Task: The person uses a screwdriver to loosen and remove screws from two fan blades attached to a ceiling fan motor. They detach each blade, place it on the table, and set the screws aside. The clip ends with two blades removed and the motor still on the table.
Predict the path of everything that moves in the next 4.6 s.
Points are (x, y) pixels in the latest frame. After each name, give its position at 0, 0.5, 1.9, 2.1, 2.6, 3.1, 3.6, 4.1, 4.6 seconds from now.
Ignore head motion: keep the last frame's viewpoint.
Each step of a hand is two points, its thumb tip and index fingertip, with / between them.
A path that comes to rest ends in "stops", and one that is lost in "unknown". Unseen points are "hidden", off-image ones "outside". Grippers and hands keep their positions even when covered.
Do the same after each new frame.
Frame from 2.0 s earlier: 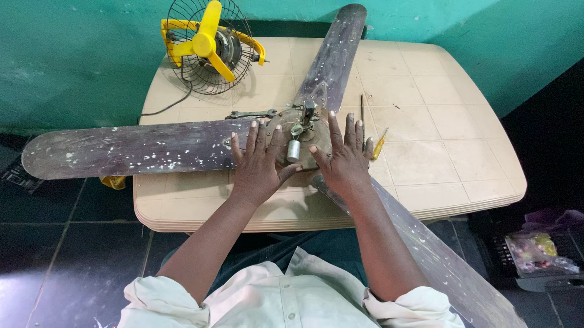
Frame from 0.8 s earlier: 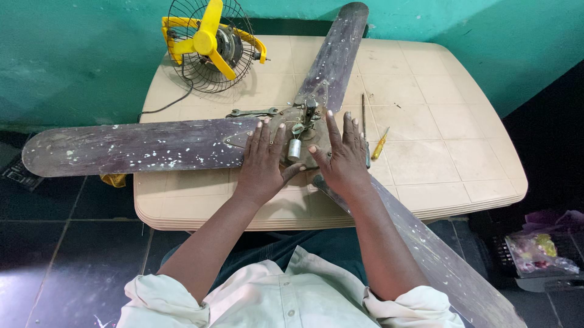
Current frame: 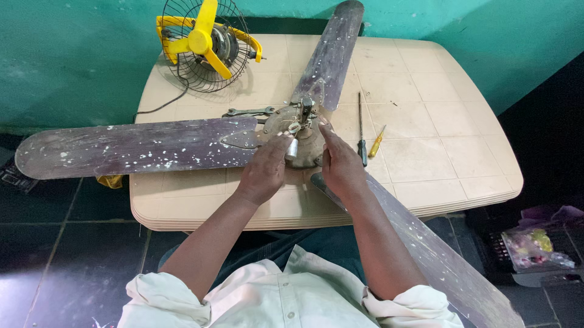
long black-handled screwdriver: (361, 130) (363, 126) (410, 104) (400, 118) (344, 123) (339, 122) (337, 123) (336, 121) (328, 127)
left hand: (283, 159)/(288, 137) (293, 179)/(281, 148) (288, 177)/(283, 150) (287, 178)/(281, 151) (303, 198)/(311, 175) stops
right hand: (326, 148)/(323, 125) (359, 158)/(363, 142) (451, 87)/(458, 69) (434, 83)/(445, 61) (365, 98)/(365, 82) (354, 98)/(363, 80) (349, 99)/(361, 84) (349, 91)/(357, 79) (344, 85)/(337, 93)

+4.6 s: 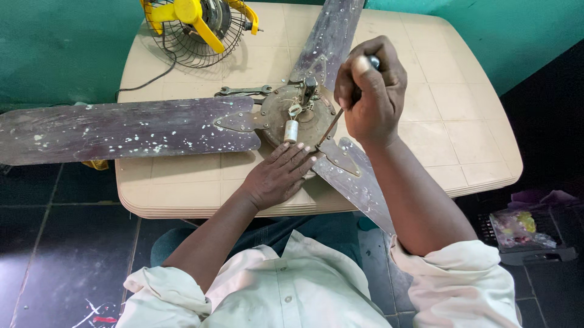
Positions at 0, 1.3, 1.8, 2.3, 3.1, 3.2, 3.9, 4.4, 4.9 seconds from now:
long black-handled screwdriver: (341, 110) (385, 101) (383, 103) (381, 105) (371, 101) (369, 98) (362, 101) (365, 99) (389, 83)
left hand: (302, 181)/(313, 157) (320, 164)/(322, 147) (325, 168)/(322, 153) stops
right hand: (364, 63)/(356, 71) (445, 38)/(424, 65) (443, 46)/(420, 69) (439, 48)/(422, 71) (413, 34)/(404, 56) (405, 32)/(399, 57) (378, 56)/(394, 74) (407, 28)/(394, 73) (386, 45)/(400, 52)

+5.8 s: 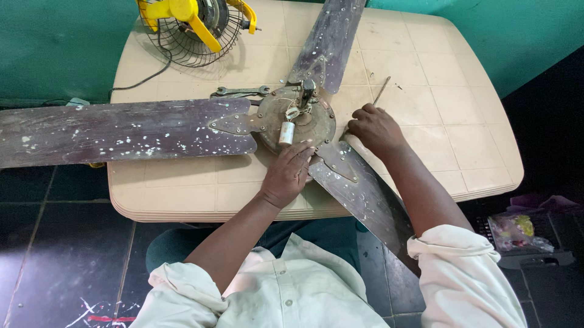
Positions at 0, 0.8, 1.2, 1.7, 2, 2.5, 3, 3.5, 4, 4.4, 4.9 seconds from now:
paint-speckled ceiling fan blade: (391, 217) (391, 217) (437, 257) (447, 250) (449, 251) (452, 245) stops
left hand: (309, 163)/(313, 148) (307, 164)/(312, 149) (310, 158)/(316, 144) (320, 156)/(316, 153) (317, 149)/(317, 145) (316, 147)/(312, 140) (317, 150)/(317, 145) (317, 148)/(319, 141) (314, 147)/(312, 139) (318, 155)/(319, 141) (322, 148)/(316, 141)
right hand: (353, 131)/(352, 129) (318, 195)/(308, 204) (321, 198)/(325, 179) (328, 172)/(329, 166) (326, 174)/(321, 169) (324, 176)/(317, 172) stops

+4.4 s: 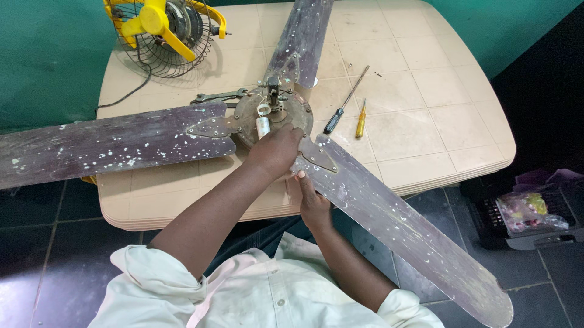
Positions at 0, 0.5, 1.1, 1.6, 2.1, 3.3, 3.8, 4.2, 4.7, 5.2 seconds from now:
left hand: (296, 152)/(297, 139) (300, 145)/(294, 138) (293, 146)/(288, 135) (294, 149)/(289, 137) (293, 145)/(294, 140) (299, 136)/(302, 135) (302, 136)/(301, 129) (303, 130)/(301, 129) (301, 134)/(303, 130) (303, 137)/(303, 134)

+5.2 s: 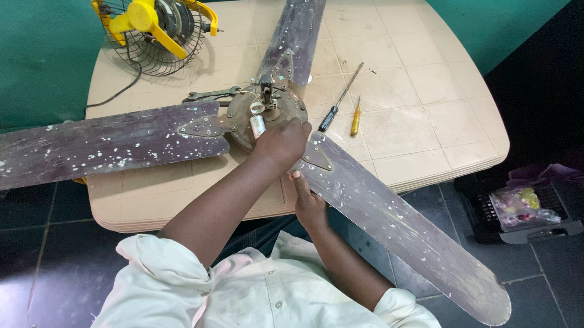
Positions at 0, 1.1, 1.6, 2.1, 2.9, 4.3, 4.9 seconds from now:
right hand: (296, 175)/(292, 174) (297, 182)/(291, 169) (297, 177)/(298, 171) (294, 185)/(292, 173) (313, 177)/(304, 175) (306, 177)/(296, 178) (300, 184)/(294, 177)

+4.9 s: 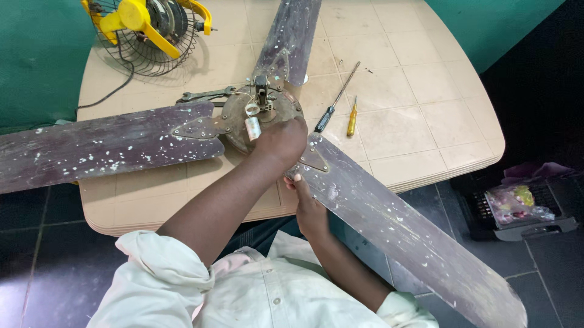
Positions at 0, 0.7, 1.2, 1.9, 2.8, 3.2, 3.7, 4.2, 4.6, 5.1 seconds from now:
paint-speckled ceiling fan blade: (403, 228) (406, 208) (398, 199) (398, 199) (390, 198) (399, 200) (387, 211) (394, 210) stops
right hand: (295, 184)/(289, 177) (311, 179)/(307, 173) (313, 179)/(310, 171) (311, 180)/(312, 169) (331, 175)/(326, 167) (324, 176)/(327, 163) (319, 179)/(321, 168) stops

